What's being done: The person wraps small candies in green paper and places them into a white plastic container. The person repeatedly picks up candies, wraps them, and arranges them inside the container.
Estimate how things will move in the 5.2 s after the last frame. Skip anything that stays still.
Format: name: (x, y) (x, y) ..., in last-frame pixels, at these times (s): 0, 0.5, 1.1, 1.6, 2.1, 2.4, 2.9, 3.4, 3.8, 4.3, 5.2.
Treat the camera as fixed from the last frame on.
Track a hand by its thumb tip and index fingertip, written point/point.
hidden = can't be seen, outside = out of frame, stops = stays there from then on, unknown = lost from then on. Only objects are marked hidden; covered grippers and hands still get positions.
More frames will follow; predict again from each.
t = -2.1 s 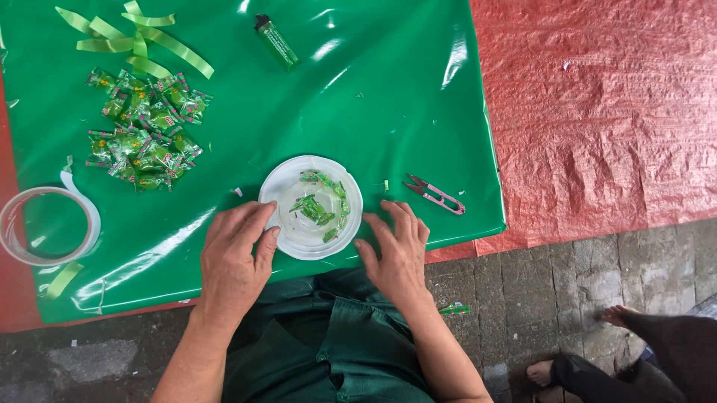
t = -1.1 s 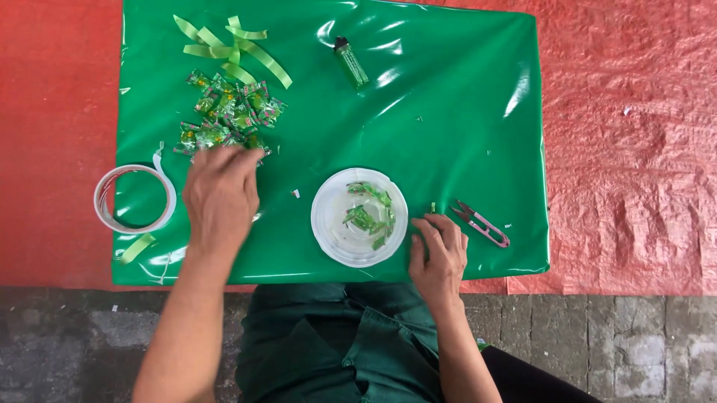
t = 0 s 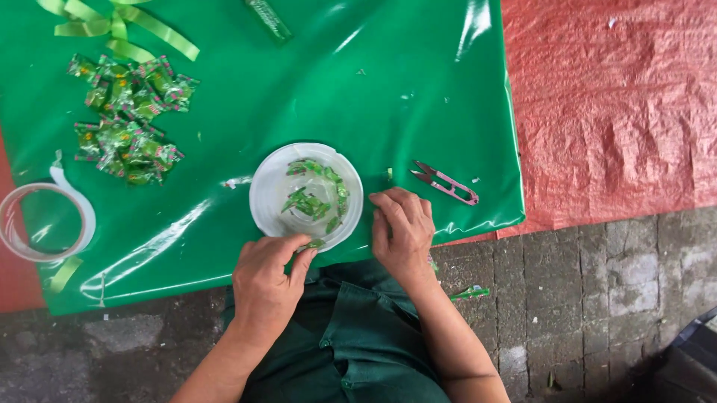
green wrapped candy: (313, 244) (319, 237) (313, 231) (311, 229) (325, 226) (323, 225) (323, 228) (324, 227) (331, 220) stops
left hand: (313, 251)/(307, 239) (317, 245)/(312, 239) (319, 236)/(311, 234) (314, 241)/(299, 223) (323, 237)/(289, 222) (310, 247)/(279, 239) (253, 222)/(235, 192) (257, 225)/(238, 195) (268, 229)/(260, 208) (249, 226)/(249, 210) (300, 217)/(291, 191)
right hand: (381, 207)/(373, 197) (385, 209)/(375, 200) (379, 210)/(372, 197) (379, 210)/(372, 196) (380, 210)/(373, 195) (378, 210)/(373, 197) (357, 220)/(359, 202) (350, 224)/(356, 199) (355, 214)/(364, 186) (355, 226)/(358, 199) (327, 213)/(332, 200)

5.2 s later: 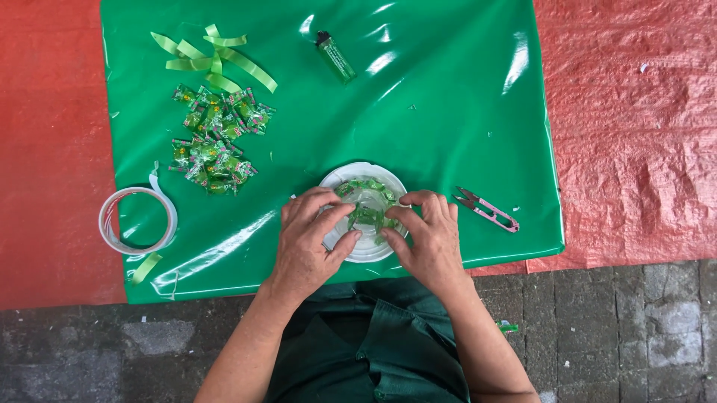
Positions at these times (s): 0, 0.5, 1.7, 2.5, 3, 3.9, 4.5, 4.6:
left hand: (358, 231)/(353, 206) (347, 227)/(354, 201) (350, 221)/(358, 206) (340, 230)/(341, 209) (357, 238)/(350, 215) stops
right hand: (382, 229)/(387, 217) (385, 229)/(388, 217) (391, 222)/(390, 206) (417, 226)/(412, 217) (384, 254)/(381, 229) (398, 232)/(392, 214) (391, 232)/(392, 217) (404, 237)/(397, 218)

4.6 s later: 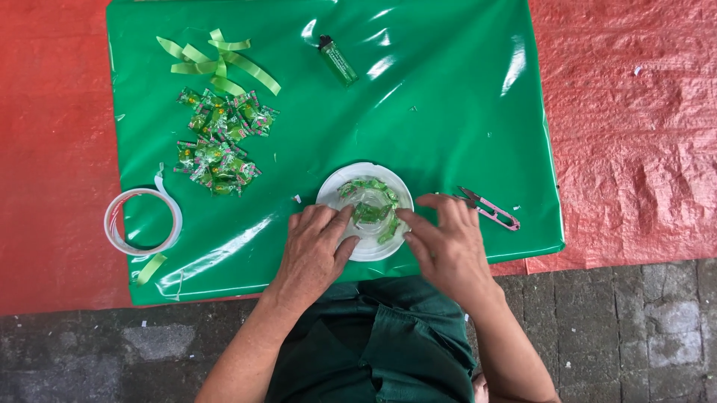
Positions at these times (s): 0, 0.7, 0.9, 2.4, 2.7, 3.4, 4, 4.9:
green wrapped candy: hidden hidden hidden (367, 256) (368, 248) (366, 243) (363, 240) (364, 238)
left hand: (358, 234)/(354, 209) (230, 177)/(236, 162) (228, 176)/(227, 162) (368, 261)/(372, 252) (370, 250)/(371, 241) (362, 246)/(364, 245) (361, 245)/(356, 236) (366, 244)/(335, 187)
right hand: (406, 234)/(399, 216) (457, 234)/(447, 224) (456, 233)/(446, 225) (445, 259)/(436, 243) (444, 252)/(436, 238) (442, 248)/(435, 234) (438, 247)/(433, 232) (435, 247)/(431, 229)

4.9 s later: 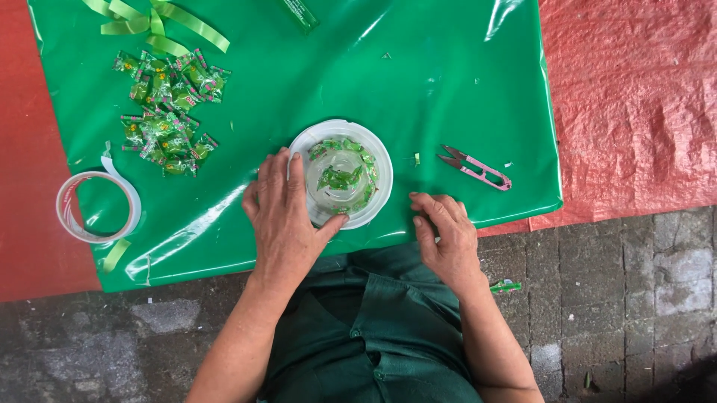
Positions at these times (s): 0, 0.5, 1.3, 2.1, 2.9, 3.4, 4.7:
green wrapped candy: (339, 209) (343, 207) (371, 197) (371, 197) hidden hidden hidden
green wrapped candy: (204, 147) (204, 147) (204, 147) (230, 177) (351, 218) (333, 219) (357, 209)
left hand: (343, 216)/(298, 156) (339, 221)/(278, 163) (290, 228)/(289, 208) (223, 194)/(214, 161) (348, 226)/(347, 215) (342, 229)/(338, 207) (358, 216)/(354, 207)
right hand: (417, 215)/(411, 195) (415, 215)/(408, 195) (416, 181)/(405, 159) (414, 181)/(402, 166) (417, 179)/(409, 163) (469, 309)/(452, 318) (435, 229)/(426, 225)

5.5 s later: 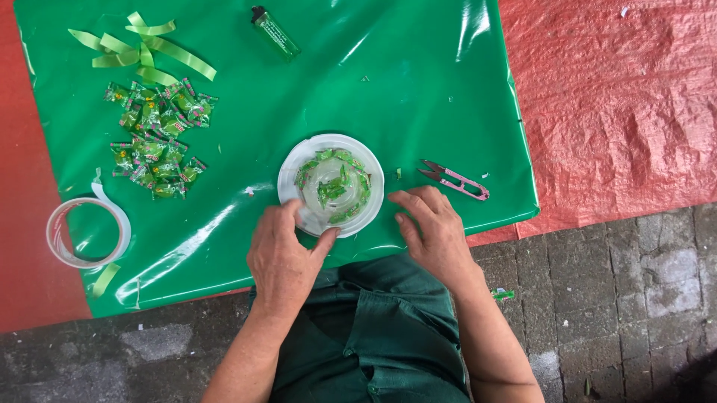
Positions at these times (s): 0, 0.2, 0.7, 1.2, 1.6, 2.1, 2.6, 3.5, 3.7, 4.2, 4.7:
left hand: (339, 229)/(299, 203) (340, 232)/(287, 165) (346, 228)/(292, 161) (304, 196)/(289, 136) (308, 212)/(293, 145) (174, 189)/(179, 182) (200, 178)/(189, 167) (319, 233)/(319, 223) (318, 224)/(320, 219) stops
right hand: (399, 212)/(389, 195) (384, 209)/(380, 178) (377, 203)/(384, 167) (383, 199)/(377, 170) (372, 189)/(363, 160) (409, 198)/(401, 178) (401, 198)/(391, 183) stops

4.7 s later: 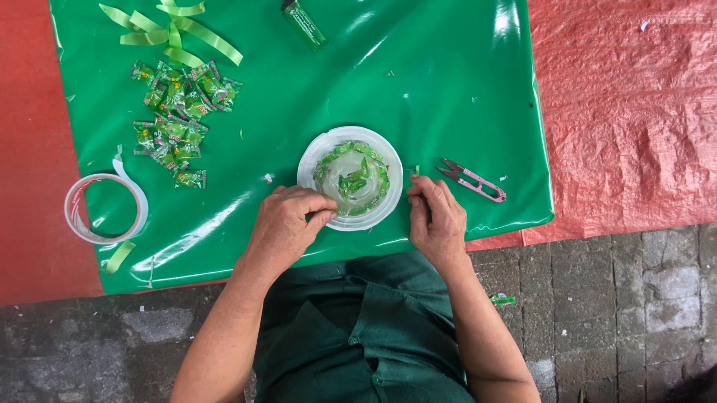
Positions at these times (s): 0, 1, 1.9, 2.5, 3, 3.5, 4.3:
right hand: (417, 195)/(411, 178) (410, 196)/(408, 172) (400, 190)/(395, 167) stops

